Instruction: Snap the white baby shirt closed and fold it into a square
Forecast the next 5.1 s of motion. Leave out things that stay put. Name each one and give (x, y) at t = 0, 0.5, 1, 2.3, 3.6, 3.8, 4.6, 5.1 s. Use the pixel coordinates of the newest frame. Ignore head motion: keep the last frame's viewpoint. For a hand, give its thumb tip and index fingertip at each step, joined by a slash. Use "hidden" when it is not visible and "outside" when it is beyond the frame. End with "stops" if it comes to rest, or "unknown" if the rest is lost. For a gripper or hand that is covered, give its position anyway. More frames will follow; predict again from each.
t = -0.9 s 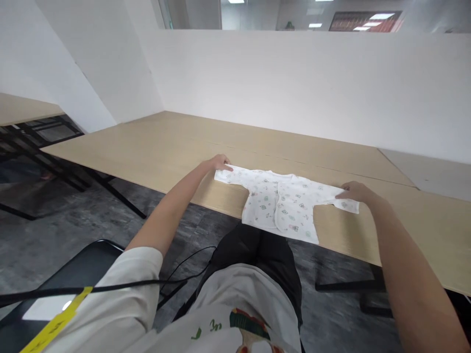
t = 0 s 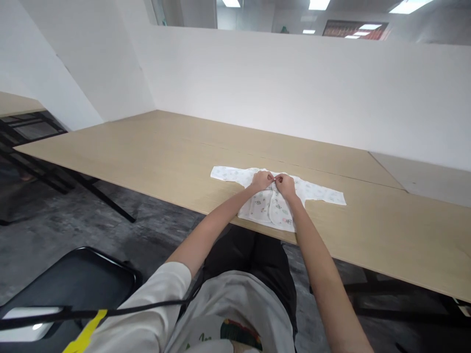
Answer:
left hand: (273, 180)/(273, 180) (272, 178)/(272, 181) (276, 180)/(276, 182) (273, 187)/(272, 189) (272, 203)/(270, 202) stops
right hand: (278, 180)/(274, 180) (278, 182)/(275, 181) (278, 180)/(278, 178) (278, 191)/(279, 191) (274, 205)/(280, 206) (275, 205)/(280, 205) (274, 203)/(282, 204) (279, 203)/(285, 204)

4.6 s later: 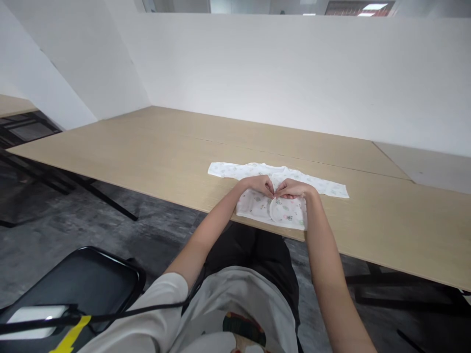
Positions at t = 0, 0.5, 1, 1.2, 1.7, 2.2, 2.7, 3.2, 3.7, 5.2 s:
left hand: (273, 199)/(273, 198) (271, 199)/(272, 198) (266, 174)/(271, 174) (269, 174)/(273, 173) (274, 174)/(276, 174) (273, 173)/(275, 172) (274, 173)/(274, 174) (268, 180)/(272, 183) (272, 185)/(275, 185) (271, 186)/(270, 186)
right hand: (274, 198)/(283, 198) (280, 198)/(285, 198) (271, 173)/(274, 173) (275, 177)/(274, 173) unknown

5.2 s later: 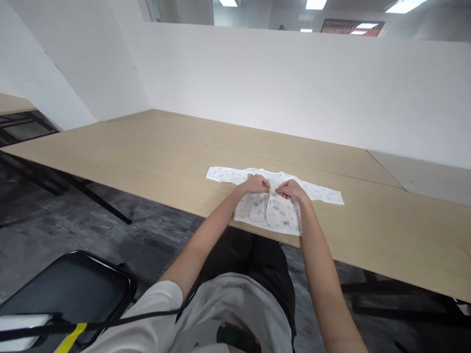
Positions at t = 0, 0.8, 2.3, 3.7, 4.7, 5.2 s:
white patterned baby shirt: (269, 201) (271, 201) (270, 201) (269, 201) (286, 148) (279, 196)
left hand: (269, 191)/(268, 192) (269, 203)/(272, 202) (268, 203)/(270, 202) (266, 201)/(269, 202) (240, 124)/(235, 124) (215, 184)/(219, 183)
right hand: (274, 192)/(280, 194) (273, 204)/(281, 205) (272, 205)/(274, 206) (272, 205)/(279, 205) (365, 159)/(369, 161) (356, 218)/(355, 217)

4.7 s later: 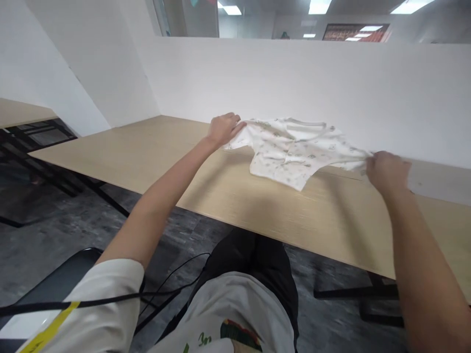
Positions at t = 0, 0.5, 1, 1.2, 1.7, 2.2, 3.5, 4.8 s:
white patterned baby shirt: (287, 151) (281, 197) (281, 198) (281, 197) (277, 196) (277, 197) (277, 208) (271, 196)
left hand: (243, 129)/(238, 129) (219, 185)/(223, 185) (220, 185)/(220, 178) (220, 186)/(219, 177) (218, 185)/(219, 177) (235, 177)/(232, 167) (249, 209)/(254, 208) (249, 179)/(250, 180)
right hand: (366, 161)/(370, 163) (358, 220)/(358, 219) (359, 216)/(358, 222) (355, 215)/(355, 220) (282, 192)/(282, 191) (227, 255)/(227, 239) (313, 233)/(305, 227) (297, 189)/(296, 190)

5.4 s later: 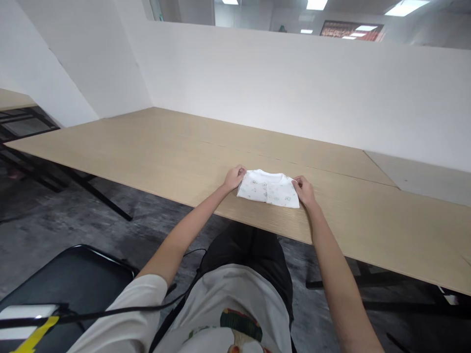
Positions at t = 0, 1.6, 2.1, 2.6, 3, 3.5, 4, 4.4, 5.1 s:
white patterned baby shirt: (269, 189) (267, 191) (268, 191) (268, 190) (267, 188) (310, 134) (269, 211) (268, 203) (270, 199)
left hand: (245, 172)/(247, 172) (245, 172)/(246, 178) (247, 173)/(247, 177) (249, 176)/(247, 176) (254, 168)/(253, 169) (261, 77)/(257, 82) (238, 179)/(235, 176) (220, 168)/(220, 168) (271, 178)/(271, 179)

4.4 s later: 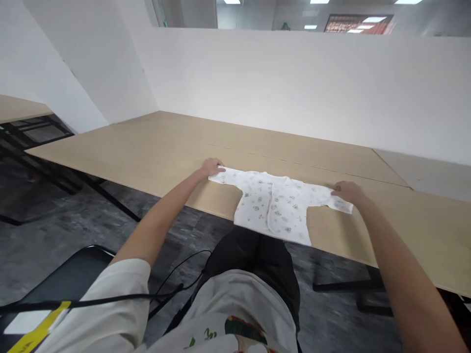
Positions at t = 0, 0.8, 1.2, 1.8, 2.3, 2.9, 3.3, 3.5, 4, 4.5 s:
left hand: (225, 170)/(224, 170) (276, 179)/(276, 180) (277, 179)/(277, 180) (274, 188)/(273, 189) (276, 191)/(272, 193) (276, 188)/(277, 188) (279, 188)/(280, 189) (280, 188)/(279, 191) (273, 202)/(273, 201) (272, 202)/(272, 202)
right hand: (335, 194)/(334, 193) (280, 180)/(279, 181) (280, 180)/(278, 180) (278, 190)/(278, 192) (279, 190)/(279, 193) (280, 189)/(279, 188) (281, 185)/(280, 182) (282, 184)/(281, 181) (276, 199)/(279, 201) (277, 204)/(282, 204)

